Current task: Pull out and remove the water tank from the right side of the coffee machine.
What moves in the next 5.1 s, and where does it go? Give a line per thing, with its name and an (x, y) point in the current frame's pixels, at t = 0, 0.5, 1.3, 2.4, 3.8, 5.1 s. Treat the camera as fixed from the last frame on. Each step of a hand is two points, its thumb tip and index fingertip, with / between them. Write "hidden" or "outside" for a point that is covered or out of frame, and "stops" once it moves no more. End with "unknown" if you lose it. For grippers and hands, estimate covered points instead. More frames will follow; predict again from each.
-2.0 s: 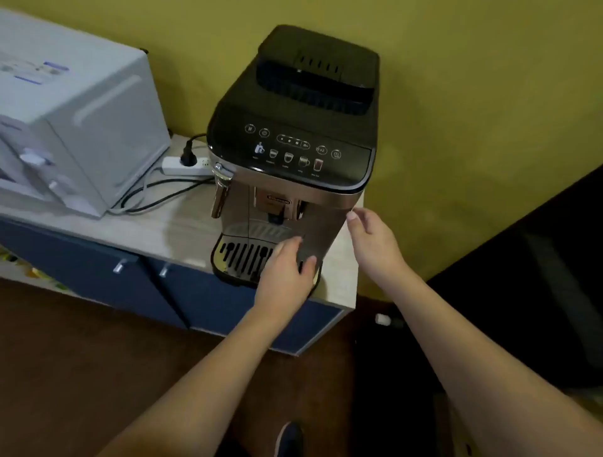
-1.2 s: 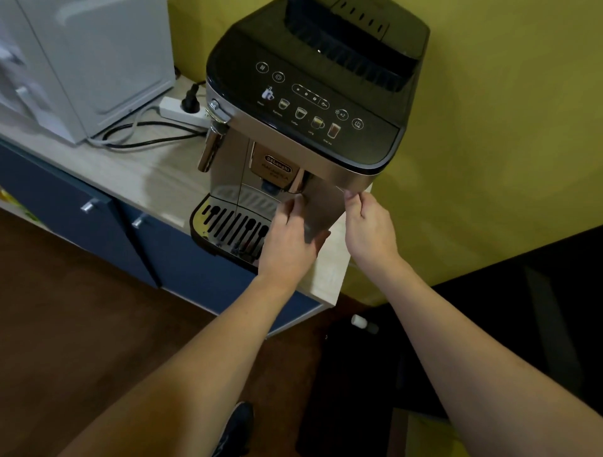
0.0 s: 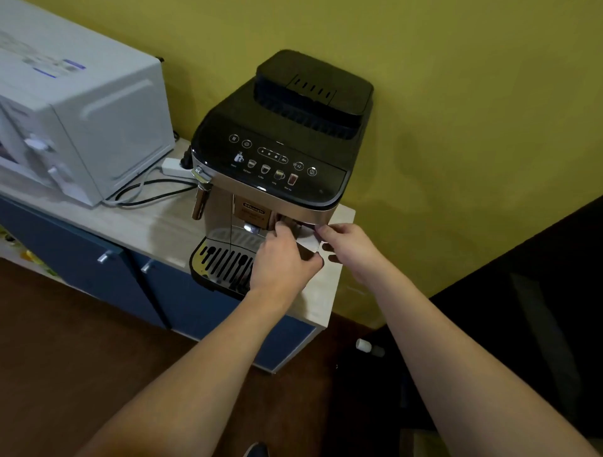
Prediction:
clear water tank with silver front: (307, 242) (303, 256) (294, 280) (360, 245) (320, 281) (320, 281)
long transparent tank lid: (306, 233) (305, 238) (299, 261) (368, 225) (356, 221) outside
left hand: (318, 251)/(288, 229) (314, 265)/(285, 242) (304, 317)/(275, 287) (370, 292)/(339, 242) (356, 219)/(351, 216) outside
right hand: (316, 222)/(315, 233) (313, 231)/(316, 235) (307, 262)/(303, 255) (365, 242)/(364, 239) (368, 220)/(366, 211) outside

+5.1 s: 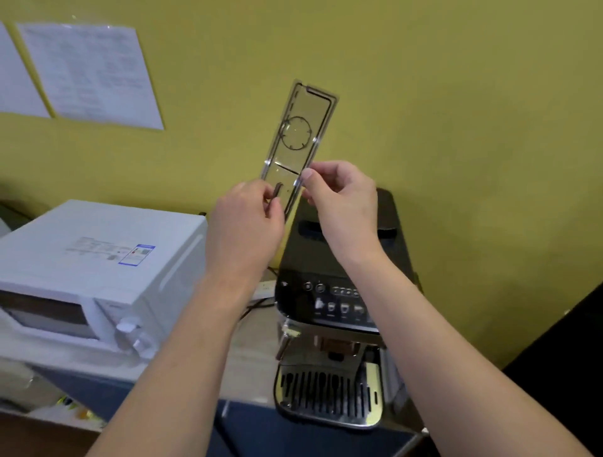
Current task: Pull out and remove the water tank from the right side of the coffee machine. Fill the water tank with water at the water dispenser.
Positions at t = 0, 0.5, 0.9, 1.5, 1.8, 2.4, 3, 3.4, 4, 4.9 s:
clear water tank with silver front: (400, 386) (400, 386) (400, 386) (400, 386) (400, 386) (404, 326) (487, 422) outside outside outside
long transparent tank lid: (294, 155) (202, 329) (241, 336) (236, 351) (236, 351) (236, 351) (236, 351) (236, 351) hidden hidden
left hand: (273, 196)/(274, 196) (196, 333)/(194, 339) (230, 344)/(231, 347) (325, 417)/(320, 425) (440, 391)/(417, 373) (451, 380)/(413, 342) outside/(477, 402) outside outside outside
right hand: (307, 170)/(305, 167) (222, 328)/(206, 325) (253, 347)/(243, 340) (339, 434)/(328, 427) (465, 402)/(454, 394) (433, 340)/(396, 324) outside/(491, 398) outside outside outside

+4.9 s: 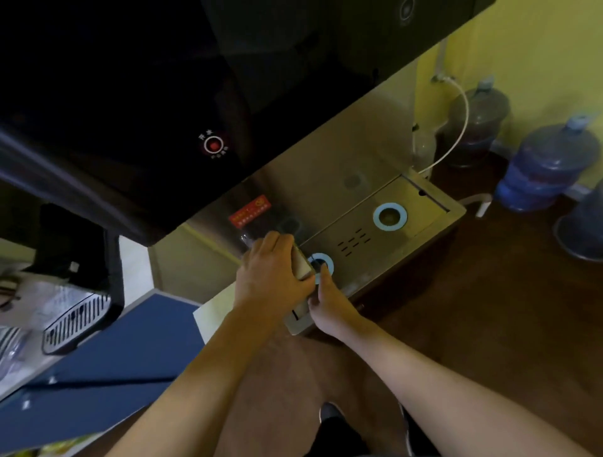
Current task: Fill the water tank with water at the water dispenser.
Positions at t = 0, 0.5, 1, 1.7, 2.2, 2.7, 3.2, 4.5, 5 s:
clear water tank with silver front: (283, 259) (302, 257) (305, 256) (389, 200) (413, 185) (399, 152) (397, 144) (392, 140) (391, 139)
left hand: (315, 273)/(293, 239) (327, 256)/(311, 231) (330, 253)/(311, 216) (386, 212)/(344, 176) (409, 196)/(371, 173) (388, 170)/(337, 157) (381, 155)/(327, 143) (378, 152)/(324, 137) (379, 151)/(327, 136)
right hand: (310, 297)/(320, 264) (314, 297)/(311, 260) (313, 272)/(317, 252) (418, 206)/(394, 163) (436, 157)/(410, 125) (441, 85)/(420, 14) (432, 87)/(416, 8) (428, 88)/(421, 4) (428, 88)/(421, 3)

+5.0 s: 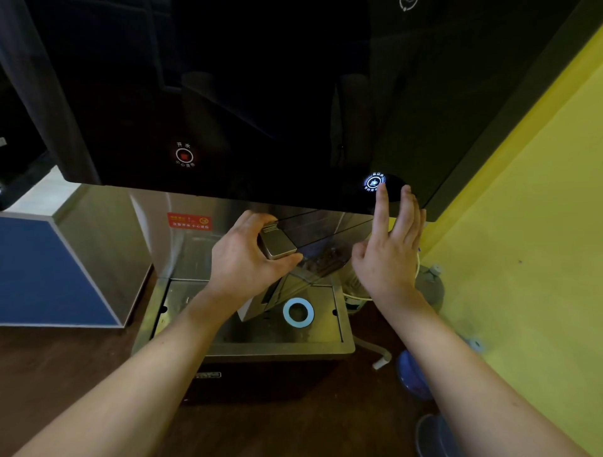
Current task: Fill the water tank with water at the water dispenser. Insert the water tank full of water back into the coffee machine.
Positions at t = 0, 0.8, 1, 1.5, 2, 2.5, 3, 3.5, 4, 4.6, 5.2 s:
clear water tank with silver front: (316, 253) (315, 250) (316, 250) (301, 272) (147, 295) outside outside (47, 140) (42, 134) (12, 157) (12, 157)
left hand: (301, 253)/(276, 215) (299, 253)/(276, 216) (299, 254)/(276, 216) (291, 282)/(270, 244) (58, 315)/(65, 261) outside outside (3, 137)/outside (12, 136)/outside outside outside
right hand: (365, 240)/(386, 188) (361, 238)/(381, 185) (365, 237)/(384, 188) (319, 280)/(325, 234) (153, 310)/(168, 251) outside outside (56, 128)/(30, 113) (54, 123)/(17, 99) outside outside

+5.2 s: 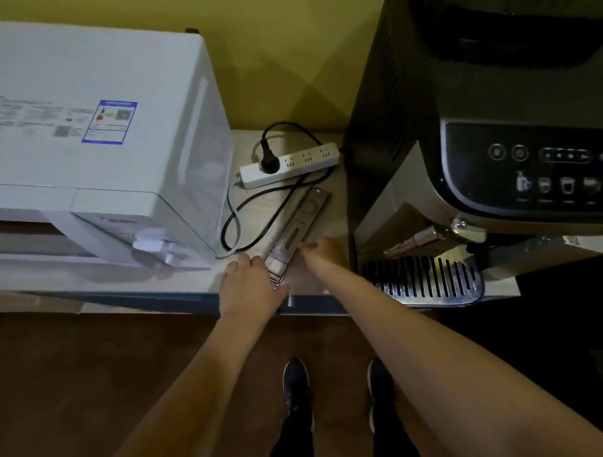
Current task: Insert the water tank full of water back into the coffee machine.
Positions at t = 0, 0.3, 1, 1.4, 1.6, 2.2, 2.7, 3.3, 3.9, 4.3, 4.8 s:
clear water tank with silver front: (542, 256) (542, 256) (542, 256) (542, 256) (542, 256) (542, 256) (542, 256) (542, 256) (542, 256) (537, 175) outside
long transparent tank lid: (296, 236) (270, 217) hidden outside outside (574, 155) (568, 155) (574, 156) (567, 156) (557, 154) outside
left hand: (289, 279)/(260, 261) (282, 288)/(261, 269) outside outside outside (591, 208)/(540, 191) (588, 207)/(540, 182) (585, 212)/(542, 187) (584, 208)/(541, 185) (573, 208)/(538, 178) outside
right hand: (299, 241)/(302, 248) (275, 228)/(278, 236) unknown

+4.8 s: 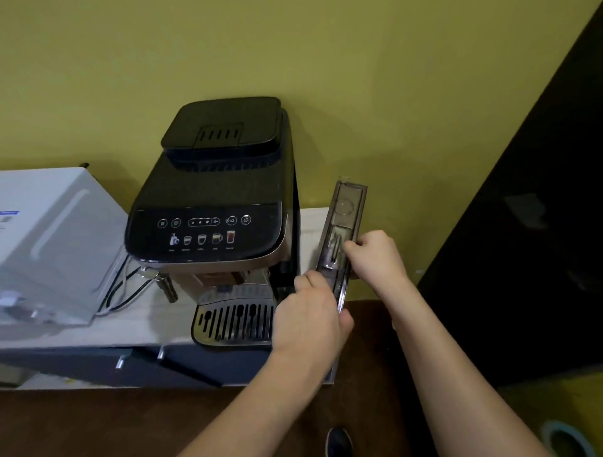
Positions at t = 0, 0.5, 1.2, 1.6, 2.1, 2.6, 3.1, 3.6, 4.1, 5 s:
clear water tank with silver front: (337, 254) (272, 402) (262, 373) (267, 361) (262, 349) (265, 352) (271, 334) (273, 335) (279, 312) (276, 323)
long transparent tank lid: (339, 240) (283, 364) (266, 351) (268, 335) (264, 325) (267, 325) (271, 306) (273, 308) (276, 285) (275, 288)
left hand: (345, 302)/(314, 274) outside/(238, 410) (289, 442)/(247, 413) (288, 407)/(253, 392) (279, 384)/(241, 361) (283, 383)/(243, 357) (286, 350)/(247, 334) (291, 358)/(252, 341) (290, 314)/(253, 302) (296, 327)/(264, 293)
right hand: (349, 244)/(358, 261) (300, 371)/(303, 411) (283, 347)/(291, 373) (286, 321)/(291, 342) (274, 304)/(286, 331) (279, 306)/(289, 334) (281, 285)/(286, 300) (284, 289)/(296, 314) (287, 270)/(289, 257) (297, 292)/(290, 284)

